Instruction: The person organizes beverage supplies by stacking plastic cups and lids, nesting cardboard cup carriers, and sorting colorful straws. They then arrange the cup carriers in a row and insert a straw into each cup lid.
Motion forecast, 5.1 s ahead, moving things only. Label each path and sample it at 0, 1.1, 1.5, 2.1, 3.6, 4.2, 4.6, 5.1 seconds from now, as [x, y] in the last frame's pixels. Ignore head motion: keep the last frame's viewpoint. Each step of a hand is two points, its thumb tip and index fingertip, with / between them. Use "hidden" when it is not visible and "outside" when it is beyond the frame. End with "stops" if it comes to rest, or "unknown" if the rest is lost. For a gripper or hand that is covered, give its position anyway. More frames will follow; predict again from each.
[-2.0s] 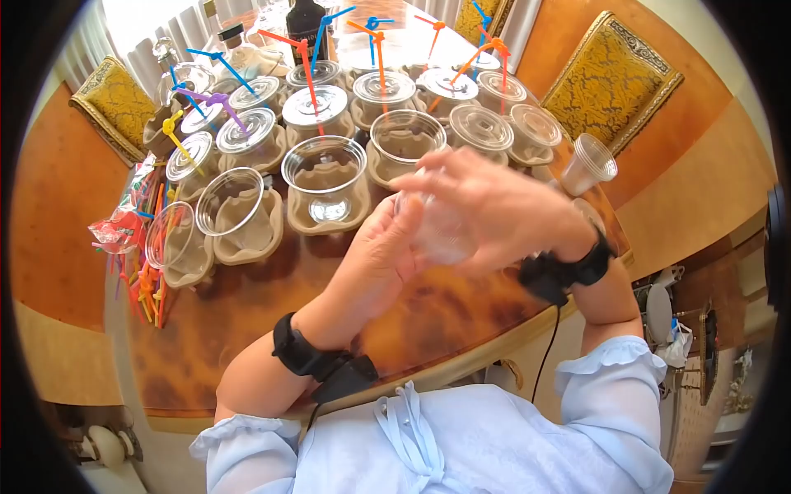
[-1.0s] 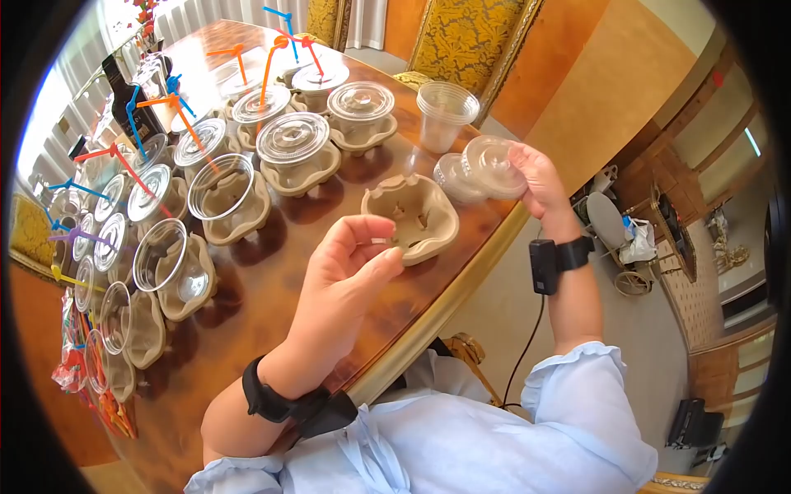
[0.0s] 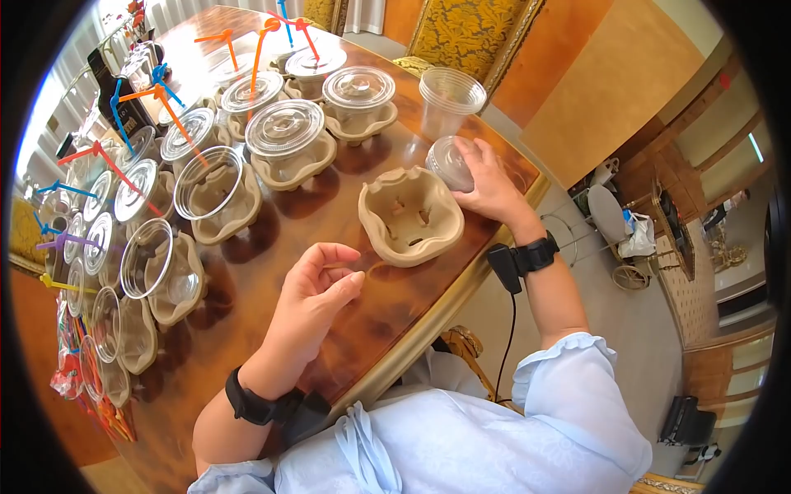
clear plastic lid: [284, 127] [284, 127] [275, 126] [353, 82] [359, 65] [454, 154] [452, 154] [441, 162]
clear plastic lid: [358, 86] [358, 86] [358, 86] [358, 86] [359, 67] [454, 157] [452, 156] [441, 165]
left hand: [361, 273]/[356, 254] [311, 240]/[307, 210] [316, 224]/[312, 202] [329, 217]/[329, 185] [374, 184]/[354, 154] [371, 210]/[371, 183] [362, 238]/[356, 209] [331, 246]/[324, 208]
right hand: [446, 199]/[457, 140] [314, 154]/[303, 101] [276, 166]/[268, 109] [354, 103]/[347, 52] [374, 89]/[342, 57] [455, 187]/[464, 134] [446, 189]/[453, 150] [426, 143]/[405, 99]

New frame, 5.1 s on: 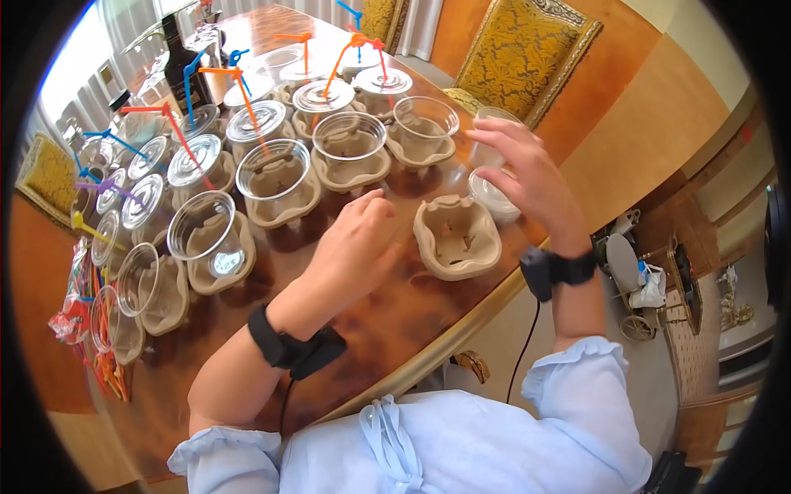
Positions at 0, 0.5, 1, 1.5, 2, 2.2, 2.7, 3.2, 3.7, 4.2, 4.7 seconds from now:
clear plastic cup: [424, 126] [422, 122] [349, 133] [299, 97] [280, 139] [219, 127] [203, 198] [147, 270] [81, 251] [107, 302] [414, 18]
clear plastic cup: [349, 146] [349, 146] [349, 146] [279, 114] [263, 155] [192, 151] [186, 219] [137, 287] [71, 280] [103, 315] [368, 25]
clear plastic cup: [276, 178] [276, 178] [276, 178] [276, 178] [264, 164] [195, 159] [190, 224] [141, 288] [76, 280] [106, 315] [366, 30]
clear plastic cup: [209, 236] [209, 236] [209, 236] [209, 236] [209, 236] [209, 236] [195, 231] [145, 290] [79, 282] [110, 316] [364, 36]
clear plastic cup: [146, 285] [146, 285] [146, 285] [146, 285] [146, 285] [146, 285] [146, 285] [149, 294] [83, 286] [113, 316] [355, 43]
clear plastic cup: [111, 321] [111, 321] [111, 321] [111, 321] [111, 321] [111, 321] [111, 321] [111, 321] [111, 321] [112, 328] [338, 53]
left hand: [389, 247]/[389, 214] [416, 204]/[421, 164] [363, 227]/[362, 187] [357, 245]/[351, 196] [324, 271]/[302, 218] [312, 283]/[289, 233] [253, 327]/[223, 284] [216, 352]/[178, 316] [201, 352]/[165, 322] [199, 349]/[168, 319] [192, 350]/[165, 321]
right hand: [482, 173]/[472, 133] [438, 125]/[436, 125] [356, 150]/[355, 147] [301, 125]/[306, 126] [275, 165]/[274, 167] [207, 175]/[202, 178] [196, 242]/[192, 242] [145, 306]/[137, 302] [82, 306]/[73, 307] [116, 336]/[108, 332] [391, 74]/[398, 57]

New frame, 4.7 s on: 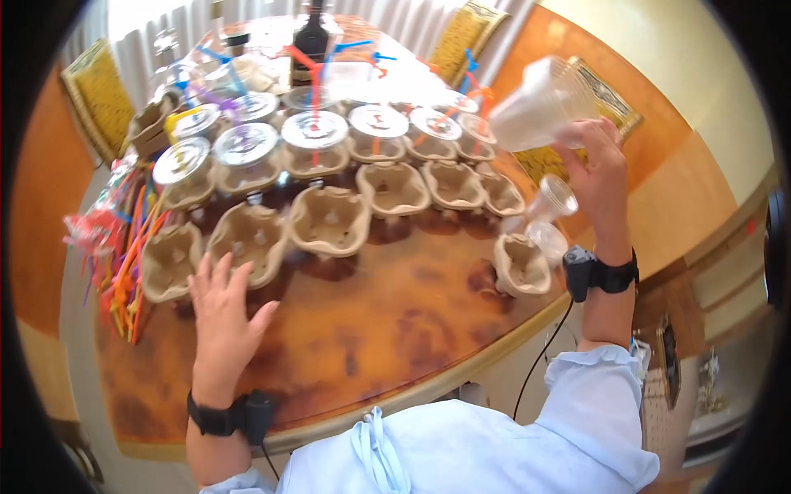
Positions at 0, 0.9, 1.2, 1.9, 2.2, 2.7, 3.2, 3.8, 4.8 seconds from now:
clear plastic cup: [548, 101] [559, 193] stops
cardboard cup carrier: [499, 193] [500, 194] [505, 183] [455, 181] [410, 161] [395, 190] [318, 212] [249, 214] [319, 234]
cardboard cup carrier: [454, 185] [454, 185] [454, 185] [454, 185] [412, 168] [398, 194] [320, 214] [254, 216] [325, 235]
cardboard cup carrier: [393, 189] [393, 189] [393, 189] [393, 189] [393, 189] [397, 200] [320, 218] [254, 222] [325, 239]
cardboard cup carrier: [330, 221] [330, 221] [330, 221] [330, 221] [330, 221] [330, 221] [321, 222] [256, 227] [327, 242]
cardboard cup carrier: [247, 243] [247, 243] [247, 243] [247, 243] [247, 243] [247, 243] [247, 243] [247, 243] [327, 247]
cardboard cup carrier: [171, 261] [171, 261] [171, 261] [171, 261] [171, 261] [171, 261] [171, 261] [175, 258] [224, 262]
left hand: [267, 306]/[245, 266] [270, 310]/[258, 271] [268, 309]/[254, 269] [264, 308]/[252, 270] [267, 309]/[253, 271] [263, 306]/[246, 268] [262, 305]/[242, 270] [189, 277]/[167, 252] [197, 286]/[184, 246]
right hand: [555, 143]/[565, 137] [518, 213]/[514, 197] [521, 196]/[520, 190] [470, 206]/[470, 197] [437, 181]/[433, 173] [411, 204]/[408, 197] [314, 254]/[322, 236] [271, 250]/[265, 250] [346, 259]/[334, 254]

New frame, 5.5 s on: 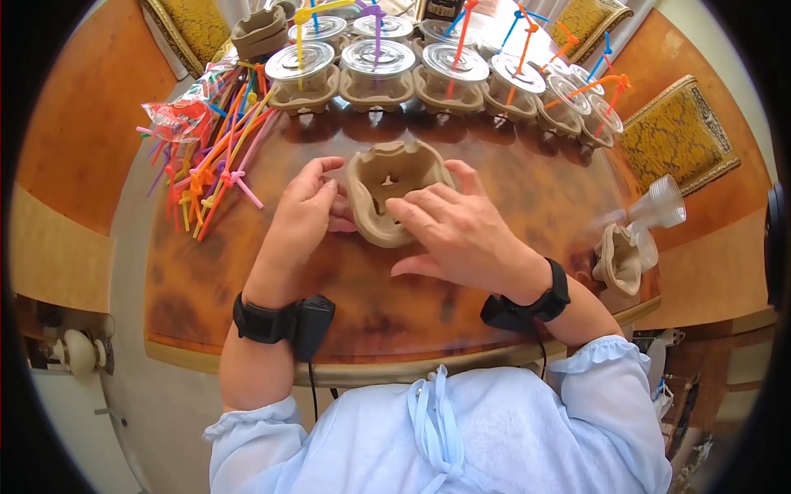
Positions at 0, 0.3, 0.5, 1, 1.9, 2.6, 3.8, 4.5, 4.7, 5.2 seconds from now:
cardboard cup carrier: [398, 189] [447, 198] [619, 210] [631, 257] stops
cardboard cup carrier: [398, 191] [445, 200] [625, 213] [633, 259] hidden hidden hidden hidden hidden hidden
cardboard cup carrier: [398, 194] [441, 203] [619, 214] [629, 260] hidden hidden hidden hidden hidden hidden
cardboard cup carrier: [398, 196] [436, 205] [611, 214] [623, 262] hidden hidden hidden hidden hidden hidden
cardboard cup carrier: [398, 199] [437, 207] [618, 218] [626, 263] hidden hidden hidden hidden hidden hidden
cardboard cup carrier: [393, 204] [427, 211] [610, 219] [622, 265] hidden hidden hidden hidden hidden hidden
clear cup in cardboard carrier: [302, 79] [302, 79] [302, 79] [302, 79] [302, 79] [288, 111] [282, 122] stops
lidded cup in cardboard carrier: [377, 74] [377, 74] [377, 74] [377, 74] [377, 74] [373, 103] [367, 116] stops
lidded cup in cardboard carrier: [452, 79] [452, 79] [452, 79] [452, 79] [454, 77] [454, 103] [463, 119] stops
lidded cup in cardboard carrier: [513, 88] [513, 88] [513, 88] [513, 88] [513, 88] [513, 88] [529, 136] stops
lidded cup in cardboard carrier: [562, 105] [562, 105] [562, 105] [562, 105] [562, 105] [562, 105] [584, 149] [589, 152] stops
lidded cup in cardboard carrier: [599, 122] [599, 122] [599, 122] [599, 122] [599, 122] [599, 122] [599, 122] [599, 122] [602, 119] [611, 142]
coral pink knotted straw: [617, 94] [617, 94] [617, 94] [617, 94] [617, 94] [617, 94] [617, 94] [617, 94] [618, 95] [629, 113]
orange knotted straw: [599, 83] [599, 83] [599, 83] [599, 83] [599, 83] [599, 83] [631, 128] stops
orange knotted straw: [528, 42] [528, 42] [528, 42] [528, 42] [528, 42] [528, 42] [547, 85] [556, 88] stops
red knotted straw: [466, 23] [466, 23] [466, 23] [466, 23] [469, 21] [472, 39] [480, 52] stops
purple knotted straw: [377, 14] [377, 14] [377, 14] [377, 14] [377, 14] [365, 42] [364, 49] stops
yellow knotted straw: [302, 17] [302, 17] [302, 17] [302, 17] [302, 17] [277, 54] [270, 61] stops
clear plastic lid: [299, 61] [299, 61] [299, 61] [299, 61] [299, 61] [286, 93] [277, 104] stops
left hand: [336, 176]/[349, 163] [358, 184]/[363, 176] [367, 192]/[370, 178] [369, 195]/[371, 182] [300, 107]/[307, 119] [288, 134]/[295, 141] [322, 174]/[327, 174] [325, 177]/[331, 177] stops
right hand: [416, 233]/[407, 216] [473, 238]/[470, 236] [625, 258]/[631, 249] [610, 291]/[628, 270] [476, 125]/[480, 105] [478, 141]/[477, 136] [544, 176]/[542, 163] [629, 178]/[622, 169] [608, 167]/[597, 153] [616, 187]/[612, 181]

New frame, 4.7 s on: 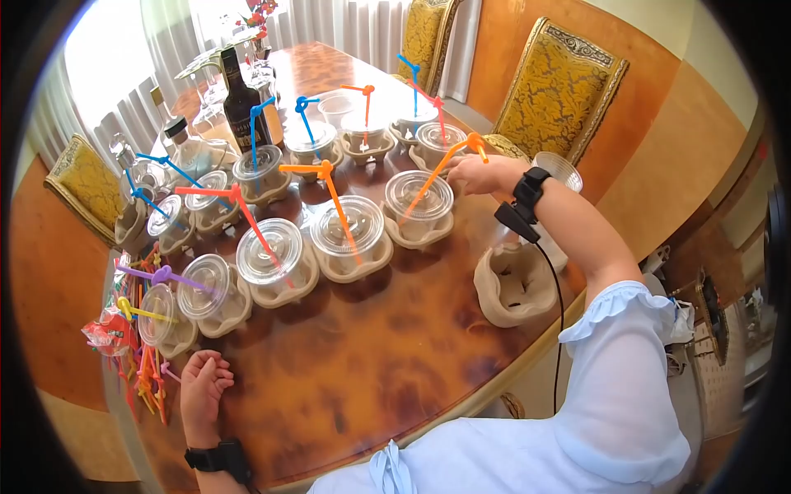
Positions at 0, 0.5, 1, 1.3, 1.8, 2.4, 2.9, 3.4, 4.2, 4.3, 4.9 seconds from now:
lidded cup in cardboard carrier: [440, 147] [457, 166] [475, 189] stops
coral pink knotted straw: [440, 112] [457, 125] [478, 150] [479, 151] [481, 147] [518, 144] [482, 83] [344, 165] [241, 167] [215, 136] [171, 250]
orange knotted straw: [449, 158] [449, 158] [449, 158] [449, 158] [449, 158] [449, 158] [457, 91] [330, 169] [259, 169] [235, 133] [187, 246]
orange knotted straw: [330, 188] [330, 188] [330, 188] [330, 188] [330, 188] [330, 188] [330, 188] [324, 187] [244, 169] [230, 135] [175, 254]
red knotted straw: [245, 210] [245, 210] [245, 210] [245, 210] [245, 210] [245, 210] [245, 210] [245, 210] [237, 186] [221, 159] [175, 239]
purple knotted straw: [164, 274] [164, 274] [164, 274] [164, 274] [164, 274] [164, 274] [164, 274] [164, 274] [164, 274] [164, 274] [152, 263]
left hand: [209, 358]/[214, 354] [213, 359]/[217, 355] [210, 356]/[215, 353] [295, 358]/[299, 348] [479, 231]/[486, 187] [449, 256]/[449, 202] [440, 270]/[438, 213] [372, 290]/[359, 228] [301, 312]/[272, 254] [302, 312]/[271, 258] [244, 339]/[203, 295]
right hand: [467, 193]/[450, 185] [481, 211]/[476, 205] [502, 237]/[488, 229] [513, 168]/[504, 151] [467, 155]/[471, 159] [492, 163]/[482, 156] [445, 64]/[426, 73] [316, 202]/[322, 199] [218, 188]/[215, 192] [188, 133]/[192, 144] [152, 276]/[162, 272]

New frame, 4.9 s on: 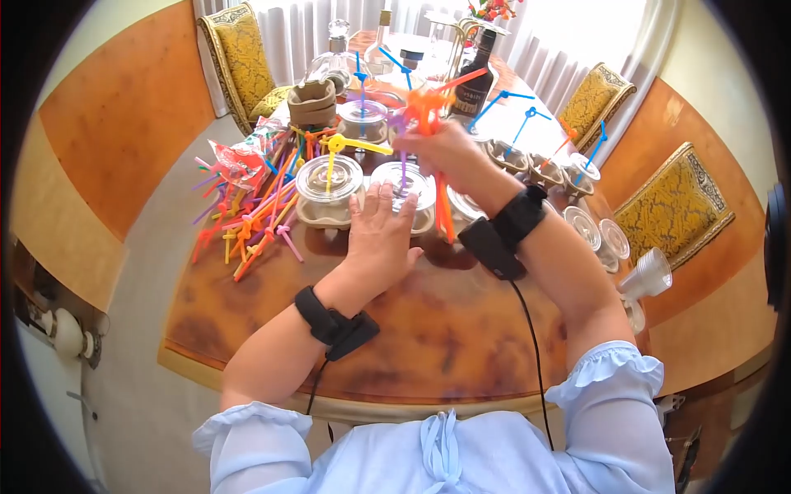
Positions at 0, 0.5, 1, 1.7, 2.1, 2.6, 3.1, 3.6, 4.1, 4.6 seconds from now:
coral pink knotted straw: [434, 138] [401, 144] [366, 80] [326, 90] hidden hidden hidden hidden hidden hidden
orange knotted straw: [436, 146] [406, 150] [369, 87] [338, 96] hidden hidden hidden hidden hidden hidden
orange knotted straw: [431, 143] [401, 148] [369, 89] [333, 100] hidden hidden hidden hidden hidden hidden
red knotted straw: [433, 133] [402, 140] [366, 94] [332, 96] hidden hidden hidden hidden hidden hidden
purple knotted straw: [403, 133] [389, 133] [362, 74] [319, 99] hidden hidden hidden hidden hidden hidden
yellow knotted straw: [336, 144] [336, 144] [350, 75] [320, 65] hidden hidden hidden hidden hidden hidden
clear plastic lid: [329, 178] [329, 178] [329, 178] [329, 178] [329, 178] [329, 178] [329, 178] [322, 186] [319, 192] [396, 141]
left hand: [414, 250]/[412, 192] [354, 228]/[335, 181] [348, 227]/[330, 186] [270, 206]/[295, 199] [131, 251]/[143, 226] [182, 198]/[203, 189] [264, 206]/[252, 191] [325, 254]/[326, 203] [334, 266]/[338, 215] [330, 265]/[320, 233]
right hand: [394, 143]/[401, 147] [367, 146]/[368, 143] [340, 63]/[338, 76] [296, 73]/[287, 78] [238, 179]/[231, 175] [271, 193]/[251, 183] [324, 190]/[304, 156] [344, 216]/[294, 167] [342, 211]/[294, 174] [411, 195]/[372, 132]

